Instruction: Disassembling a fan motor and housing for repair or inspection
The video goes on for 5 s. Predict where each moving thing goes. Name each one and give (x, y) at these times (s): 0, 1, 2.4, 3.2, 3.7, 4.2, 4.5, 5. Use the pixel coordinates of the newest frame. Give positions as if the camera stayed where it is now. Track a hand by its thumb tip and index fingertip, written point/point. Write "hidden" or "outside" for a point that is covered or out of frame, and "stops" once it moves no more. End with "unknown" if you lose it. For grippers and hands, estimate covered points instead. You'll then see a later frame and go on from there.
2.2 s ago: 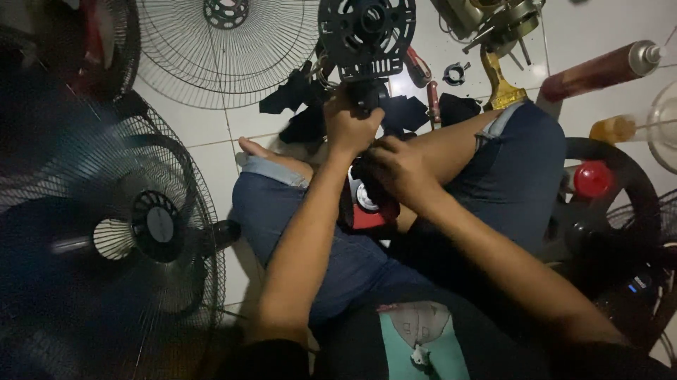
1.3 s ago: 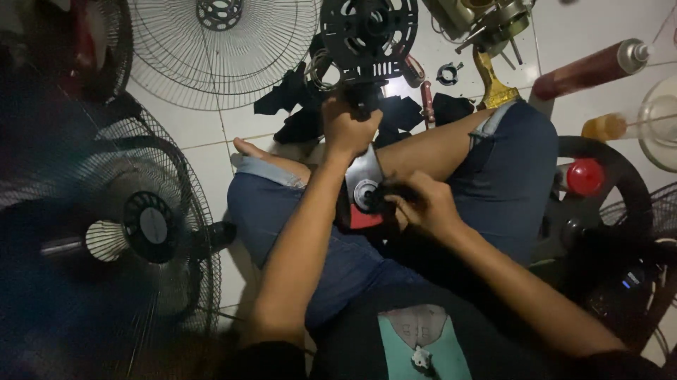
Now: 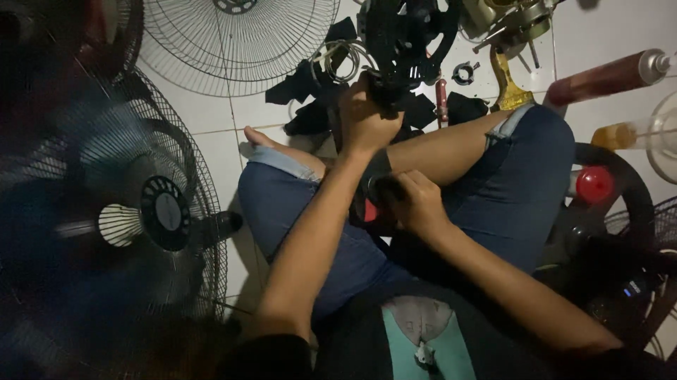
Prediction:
black wall fan base with motor: (385, 103) (386, 104) (390, 104) (369, 103) (376, 99) (370, 94) (372, 98) (382, 98)
black wiping cloth: (387, 192) (375, 193) (373, 190) (422, 180) (386, 155) (373, 217) (389, 215) (384, 205)
left hand: (394, 97)/(386, 97) (396, 97)/(381, 84) (394, 93)/(385, 89) (385, 95)/(383, 92) (394, 96)/(387, 102) (391, 87)/(376, 89) (391, 99)/(374, 87) (396, 110)/(377, 96)
right hand: (387, 194)/(388, 178) (394, 209)/(380, 176) (384, 198)/(382, 183) (413, 179)/(423, 162) (391, 151)/(388, 136) (370, 219)/(363, 209) (395, 207)/(387, 204) (390, 200)/(388, 193)

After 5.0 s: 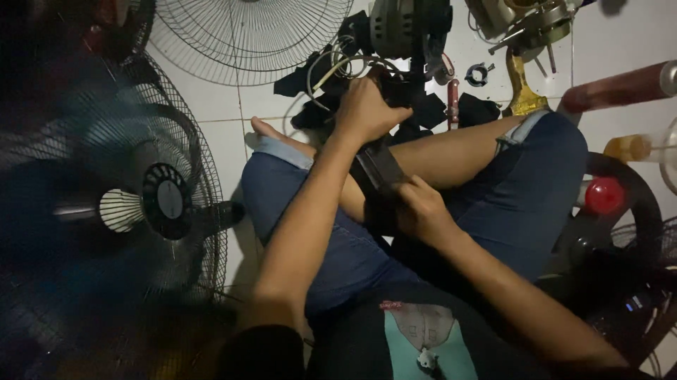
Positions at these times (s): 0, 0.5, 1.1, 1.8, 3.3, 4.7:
black wall fan base with motor: (394, 97) (389, 99) (393, 104) (409, 127) (355, 162) (382, 159)
black wiping cloth: (389, 206) (384, 196) (370, 171) (420, 155) (388, 157) (444, 129)
left hand: (407, 110)/(388, 94) (405, 117)/(389, 106) (409, 111)/(391, 96) (432, 135)/(417, 108) (388, 168)/(375, 134) (391, 172)/(398, 158)
right hand: (395, 201)/(394, 193) (389, 194)/(388, 179) (370, 176)/(372, 157) (400, 155)/(413, 146) (378, 147)/(373, 137) (423, 139)/(435, 116)

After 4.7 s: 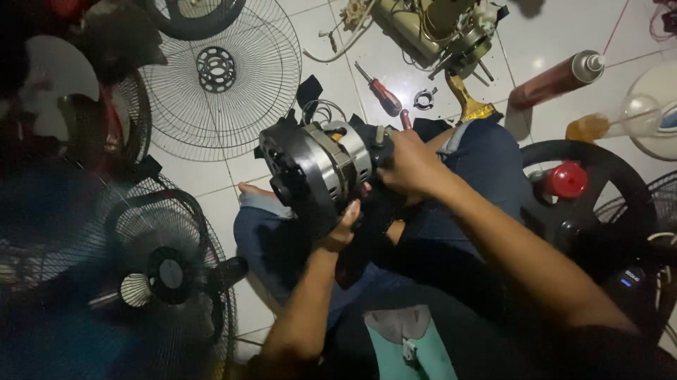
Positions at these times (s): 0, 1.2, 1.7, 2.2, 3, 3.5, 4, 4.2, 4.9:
black wall fan base with motor: (341, 195) (314, 202) (305, 208) (313, 205) (308, 189) (303, 174) (311, 172) stops
black wiping cloth: (383, 160) (369, 201) (379, 201) (367, 192) (360, 256) (352, 237) (351, 215) (340, 173) (343, 179)
left hand: (351, 205)/(355, 191) (336, 242)/(329, 209) (285, 207)/(294, 178) (298, 204)/(310, 184) (284, 179)/(286, 156) (274, 152)/(277, 143) (281, 148)/(287, 139) stops
right hand: (367, 172)/(374, 151) (398, 232)/(378, 216) (385, 194)/(383, 179) (373, 194)/(368, 190) (361, 242)/(351, 239) (354, 222)/(346, 223) (350, 214)/(344, 207) (339, 171)/(334, 168) (352, 184)/(338, 173)

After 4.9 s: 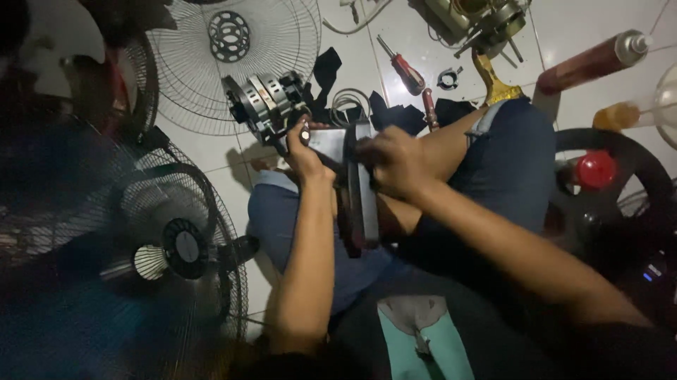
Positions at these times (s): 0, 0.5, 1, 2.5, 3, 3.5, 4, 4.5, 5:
black wall fan base with motor: (330, 148) (331, 150) (337, 150) (335, 158) (330, 161) stops
black wiping cloth: (367, 158) (369, 257) (382, 195) (396, 129) (361, 141) (364, 242) (386, 110) (380, 176) (382, 178)
left hand: (304, 120)/(308, 114) (300, 121)/(308, 114) (313, 123)/(317, 117) (304, 127)/(316, 118) (298, 132)/(314, 123) (292, 132)/(310, 122) (296, 134)/(312, 129) (291, 136)/(310, 132) (290, 139)/(305, 124)
right hand: (375, 164)/(363, 151) (372, 248)/(362, 243) (375, 196)/(378, 181) (385, 115)/(390, 109) (370, 161)/(356, 145) (368, 243)/(349, 229) (383, 115)/(386, 98) (372, 173)/(370, 158) (367, 179)/(369, 165)

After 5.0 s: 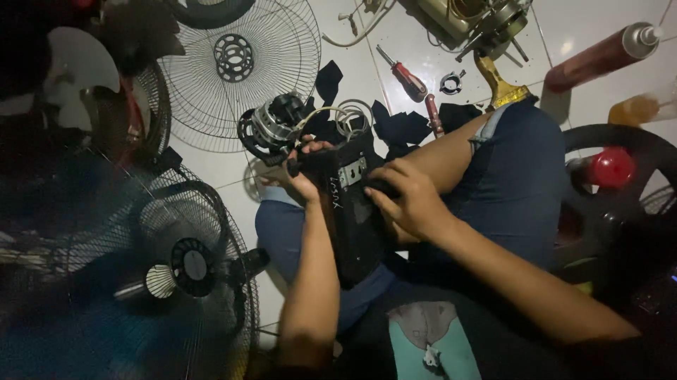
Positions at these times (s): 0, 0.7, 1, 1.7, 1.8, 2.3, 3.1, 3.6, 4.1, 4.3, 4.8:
black wiping cloth: (381, 188) (374, 200) (384, 203) (396, 184) (384, 188) (382, 195) (372, 203) (412, 213) (403, 204) (379, 213) (362, 165)
left hand: (292, 153)/(306, 137) (288, 155)/(303, 138) (290, 155)/(302, 140) (291, 155)/(303, 139) (292, 154)/(303, 138) (290, 158)/(304, 140) (293, 153)/(308, 138) (298, 152)/(311, 135) (291, 171)/(303, 156) (283, 174)/(295, 160) (270, 174)/(283, 159)
right hand: (367, 190)/(368, 176) (359, 193)/(359, 188) (386, 177)/(378, 174) (384, 190)/(383, 169) (376, 195)/(373, 176) (382, 196)/(370, 172) (372, 206)/(358, 193) (407, 198)/(401, 200) (393, 189)/(388, 177) (370, 210)/(359, 193) (376, 180)/(364, 162)

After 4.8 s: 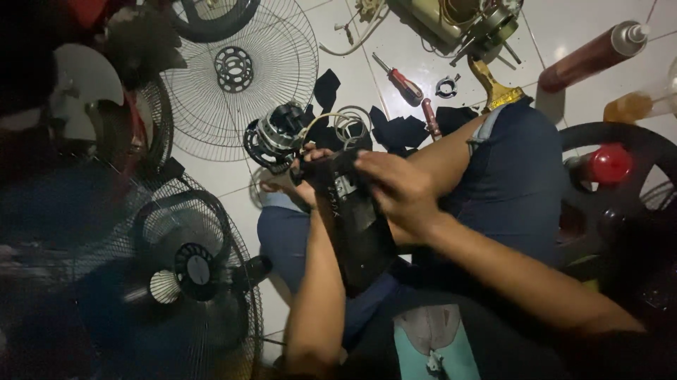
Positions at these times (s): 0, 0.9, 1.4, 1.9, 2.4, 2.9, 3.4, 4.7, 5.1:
black wall fan base with motor: (332, 186) (331, 184) (326, 182) (321, 178) (325, 183) (323, 186) (318, 191) (334, 189) (337, 189)
black wiping cloth: (355, 169) (352, 160) (386, 217) (395, 265) (388, 272) (390, 273) (391, 270) (381, 280) (386, 275)
left hand: (269, 183)/(280, 169) (261, 185)/(273, 172) (271, 159)/(284, 144) (276, 166)/(288, 158) (273, 173)/(290, 163) (270, 168)/(281, 155) (272, 172)/(280, 158) (281, 172)/(298, 153) (284, 169)/(297, 153)
right hand: (371, 183)/(357, 166) (376, 170)/(360, 157) (385, 215)/(377, 203) (396, 257)/(387, 243) (383, 265)/(372, 256) (391, 258)/(381, 257) (392, 265)/(382, 256) (379, 287)/(369, 273) (386, 276)/(377, 265)

